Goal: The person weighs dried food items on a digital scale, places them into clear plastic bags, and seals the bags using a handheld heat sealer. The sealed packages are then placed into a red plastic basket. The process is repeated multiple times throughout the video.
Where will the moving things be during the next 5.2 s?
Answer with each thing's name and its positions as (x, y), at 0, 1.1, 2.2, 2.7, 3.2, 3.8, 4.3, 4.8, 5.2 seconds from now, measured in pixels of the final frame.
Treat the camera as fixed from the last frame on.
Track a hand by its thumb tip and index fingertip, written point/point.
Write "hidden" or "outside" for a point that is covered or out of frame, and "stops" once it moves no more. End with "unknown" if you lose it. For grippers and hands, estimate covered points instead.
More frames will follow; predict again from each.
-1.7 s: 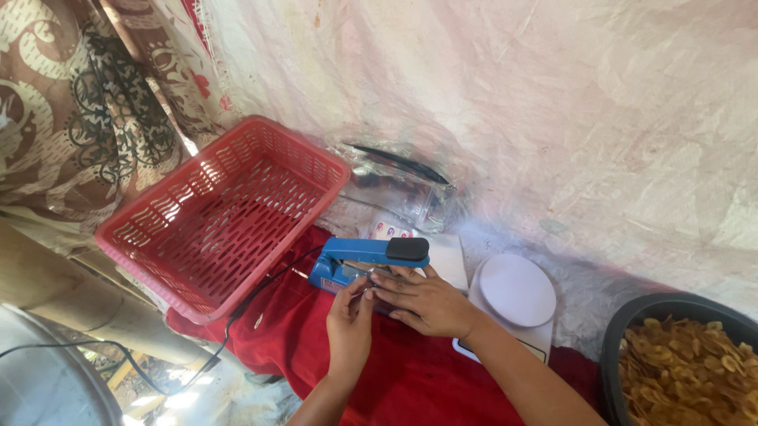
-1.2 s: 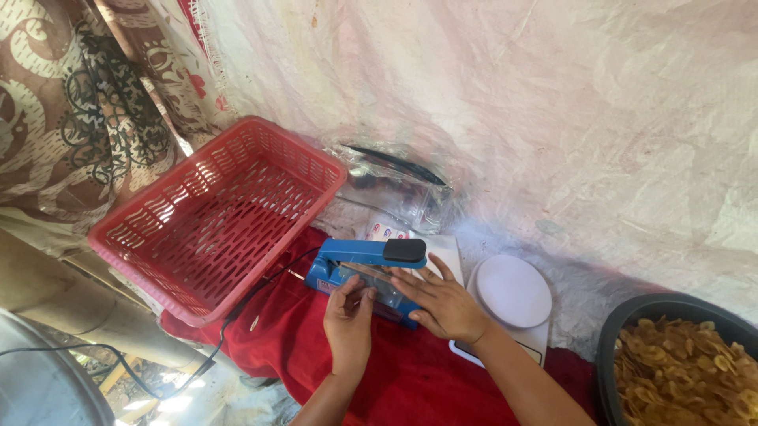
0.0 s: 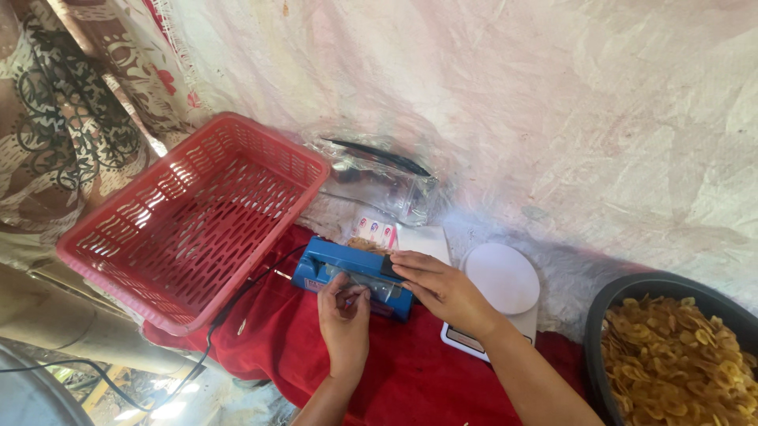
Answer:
blue heat sealer: (353, 272) (356, 273) (352, 276) (354, 276) (355, 276) (357, 279) (359, 287) (376, 296) (376, 296)
clear plastic bag of chips: (366, 270) (368, 270) (366, 277) (368, 271) (370, 271) (370, 270) (369, 279) (486, 318) (503, 315)
left hand: (365, 295)/(345, 275) (366, 283)/(373, 297) (369, 284)/(377, 294) (371, 284)/(380, 292) (370, 286)/(377, 296) (372, 288)/(379, 299) (372, 282)/(381, 289) (488, 276)/(489, 289) (487, 289)/(493, 284)
right hand: (409, 289)/(393, 269) (408, 286)/(397, 272) (404, 278)/(387, 259) (406, 291)/(396, 274) (402, 288)/(397, 277) (406, 289)/(400, 278) (400, 272)/(393, 250) (484, 301)/(471, 290) (512, 304)/(497, 287)

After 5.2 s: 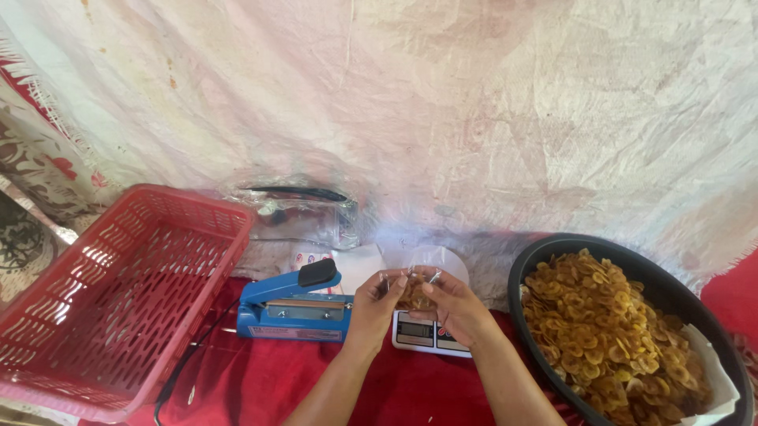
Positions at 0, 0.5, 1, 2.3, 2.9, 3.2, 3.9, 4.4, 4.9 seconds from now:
clear plastic bag of chips: (415, 295) (415, 294) (419, 294) (421, 290) (415, 302) (290, 233) (185, 257) stops
clear plastic bag: hidden hidden hidden hidden hidden hidden (364, 271) (440, 276) (459, 302)
left hand: (404, 278)/(409, 273) (404, 277)/(412, 273) (409, 281)/(415, 275) (413, 284)/(412, 278) (404, 279)/(408, 275) (256, 219)/(264, 221) (309, 273)/(297, 243) (413, 274)/(409, 257) (455, 283)/(451, 297)
right hand: (427, 285)/(413, 274) (427, 284)/(418, 277) (426, 279)/(420, 278) (428, 286)/(423, 280) (429, 298)/(423, 284) (426, 290)/(418, 276) (378, 295)/(371, 290) (478, 268)/(467, 267) (444, 308)/(466, 285)

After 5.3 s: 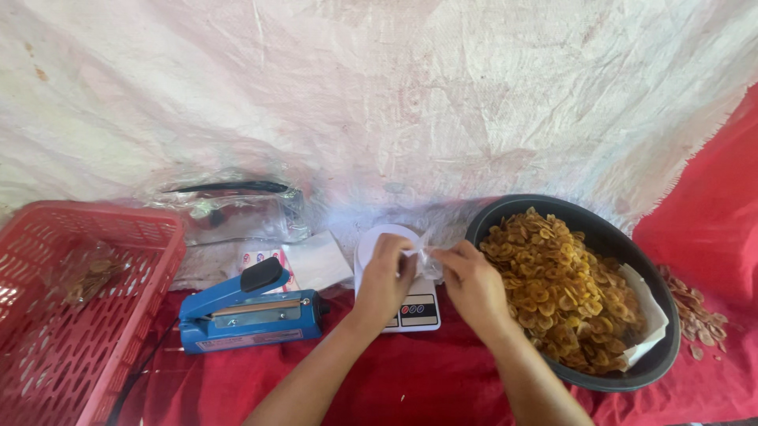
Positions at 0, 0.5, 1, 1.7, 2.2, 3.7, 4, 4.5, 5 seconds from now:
clear plastic bag: (420, 260) (441, 256) (448, 265) (432, 253) (431, 255) (439, 270) (438, 270) (431, 260) (428, 255)
left hand: (418, 259)/(412, 245) (435, 255)/(443, 241) (436, 263)/(445, 243) (430, 247)/(435, 228) (429, 252)/(435, 236) (440, 259)/(443, 238) (438, 259)/(444, 243) (423, 239)/(426, 233) (411, 238)/(417, 220)
right hand: (445, 267)/(431, 252) (546, 300)/(533, 284) (453, 251)/(443, 240) (526, 305)/(522, 299) (511, 300)/(493, 282) (509, 276)/(508, 270) (450, 246)/(445, 237) (440, 237)/(426, 224) (436, 222)/(428, 213)

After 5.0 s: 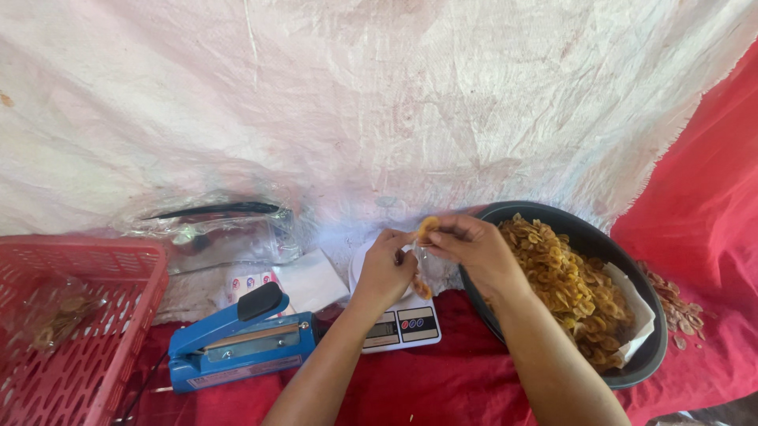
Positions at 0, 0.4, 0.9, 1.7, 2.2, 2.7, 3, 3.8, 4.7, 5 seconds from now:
left hand: (411, 254)/(416, 235) (410, 256)/(415, 239) (408, 259)/(411, 237) (420, 267)/(423, 248) (423, 271)/(427, 248) (425, 266)/(429, 247) (429, 269)/(432, 249) (417, 258)/(417, 241) (424, 262)/(429, 245) (426, 262)/(430, 245)
right hand: (436, 236)/(427, 228) (428, 245)/(424, 236) (434, 244)/(431, 233) (507, 275)/(503, 270) (453, 259)/(443, 241) (510, 286)/(504, 282) (465, 243)/(459, 237) (422, 246)/(419, 230) (518, 286)/(507, 277) (518, 261)/(506, 253)

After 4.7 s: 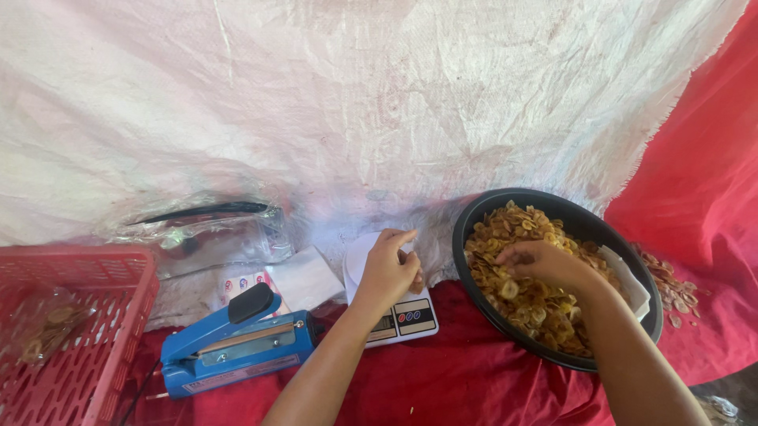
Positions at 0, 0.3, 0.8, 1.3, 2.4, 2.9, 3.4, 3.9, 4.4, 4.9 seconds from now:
clear plastic bag: (420, 266) (422, 265) (420, 266) (412, 262) (417, 269) (412, 271) (413, 259) (400, 256) (407, 265) (413, 265)
left hand: (414, 253)/(419, 236) (416, 253)/(419, 235) (415, 252)/(417, 231) (402, 249)/(405, 230) (408, 254)/(410, 234) (407, 252)/(410, 239) (392, 249)/(401, 244) (393, 250)/(399, 234) (396, 256)/(404, 237) (399, 260)/(406, 237)
right hand: (510, 272)/(498, 264) (509, 247)/(497, 240) (464, 251)/(455, 239) (468, 248)/(461, 245) (424, 240)/(434, 240) (413, 244)/(415, 241) (422, 247)/(429, 240) (487, 281)/(479, 263) (489, 262)/(485, 254) (433, 239)/(428, 229)

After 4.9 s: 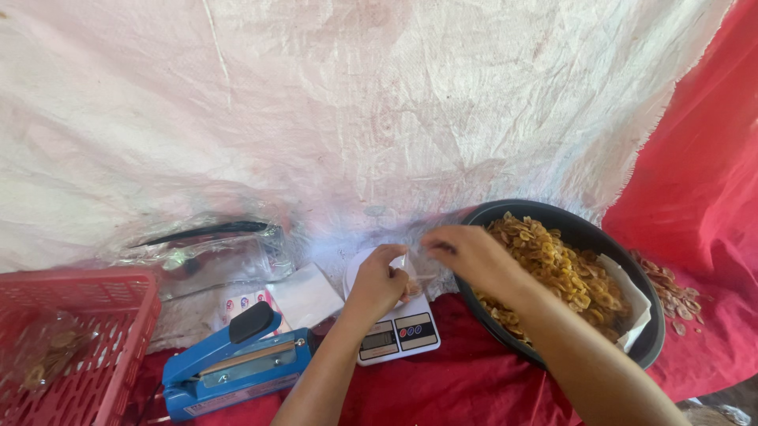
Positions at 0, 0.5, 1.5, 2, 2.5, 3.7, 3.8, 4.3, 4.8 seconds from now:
clear plastic bag: (413, 279) (404, 277) (415, 282) (395, 271) (401, 272) (410, 275) (403, 274) (388, 265) (385, 275)
left hand: (400, 274)/(406, 252) (396, 271)/(402, 248) (404, 276)/(410, 254) (382, 261)/(387, 240) (391, 264)/(396, 242) (399, 271)/(402, 251) (393, 267)/(396, 246) (377, 272)/(378, 261) (377, 298)/(385, 286)
right hand: (432, 253)/(427, 244) (508, 285)/(504, 272) (421, 259)/(412, 248) (487, 284)/(491, 269) (511, 278)/(500, 266) (426, 262)/(412, 245) (430, 268)/(412, 258) (420, 265)/(406, 262) (471, 263)/(462, 254)

